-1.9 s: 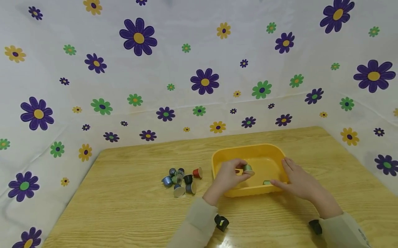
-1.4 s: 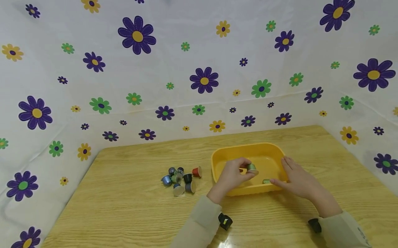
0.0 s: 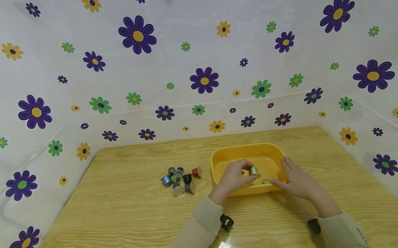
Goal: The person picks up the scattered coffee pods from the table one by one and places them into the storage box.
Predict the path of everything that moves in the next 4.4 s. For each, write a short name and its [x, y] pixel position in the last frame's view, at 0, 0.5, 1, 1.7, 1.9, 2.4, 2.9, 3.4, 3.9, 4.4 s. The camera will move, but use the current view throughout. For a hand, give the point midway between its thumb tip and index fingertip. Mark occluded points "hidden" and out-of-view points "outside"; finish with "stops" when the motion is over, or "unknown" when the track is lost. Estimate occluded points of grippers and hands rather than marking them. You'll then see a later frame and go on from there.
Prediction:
green coffee pod: [254, 172] [254, 173] [252, 182] stops
left hand: [246, 169] [246, 169] [246, 169] [240, 166] [237, 166] [220, 165] [206, 165] [195, 167] [181, 171] [171, 172]

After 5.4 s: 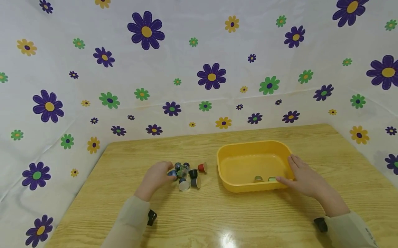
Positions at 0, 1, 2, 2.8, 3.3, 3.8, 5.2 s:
light blue coffee pod: [172, 174] [173, 174] [173, 174] [173, 169] [178, 161] [188, 159] [228, 161]
left hand: [171, 171] [171, 174] [171, 174] [172, 168] [177, 159] [187, 158] [224, 160]

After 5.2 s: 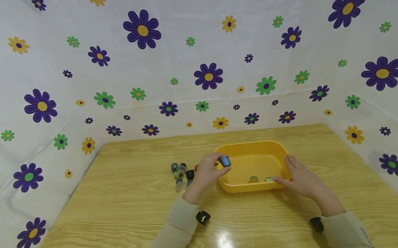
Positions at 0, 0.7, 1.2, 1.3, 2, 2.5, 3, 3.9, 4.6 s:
light blue coffee pod: [225, 162] [229, 164] [232, 170] [232, 170] [231, 169] [231, 170] [231, 170] hidden [227, 181]
left hand: [221, 161] [225, 163] [227, 169] stops

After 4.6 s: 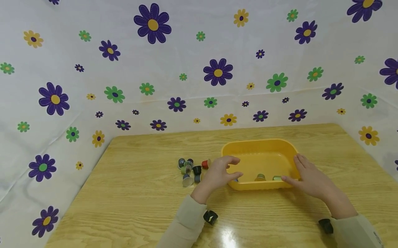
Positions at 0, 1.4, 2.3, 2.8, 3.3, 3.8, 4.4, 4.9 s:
left hand: [232, 165] [199, 170] [183, 172] [183, 173] [183, 174] [183, 176] stops

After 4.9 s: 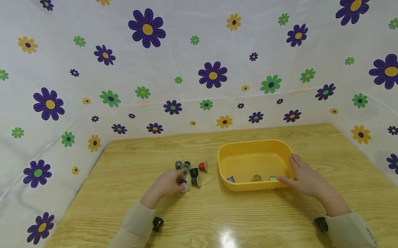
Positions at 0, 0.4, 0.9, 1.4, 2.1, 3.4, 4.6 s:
dark blue coffee pod: [183, 186] [186, 176] [192, 167] [203, 162] [224, 158] [259, 158] [281, 158]
left hand: [180, 180] [183, 172] [187, 164] [198, 160] [217, 156] [249, 156] [267, 157]

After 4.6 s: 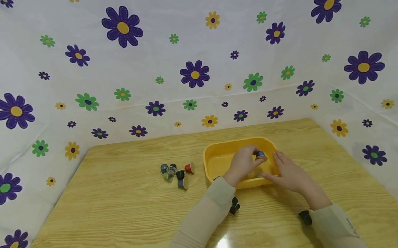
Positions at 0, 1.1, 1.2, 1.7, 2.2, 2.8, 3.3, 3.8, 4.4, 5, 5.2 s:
dark blue coffee pod: [261, 156] [256, 169] stops
left hand: [252, 155] [252, 155] [251, 155] [240, 154] [230, 153] [213, 156] [192, 159] [179, 164] [178, 170] [178, 176] [178, 177]

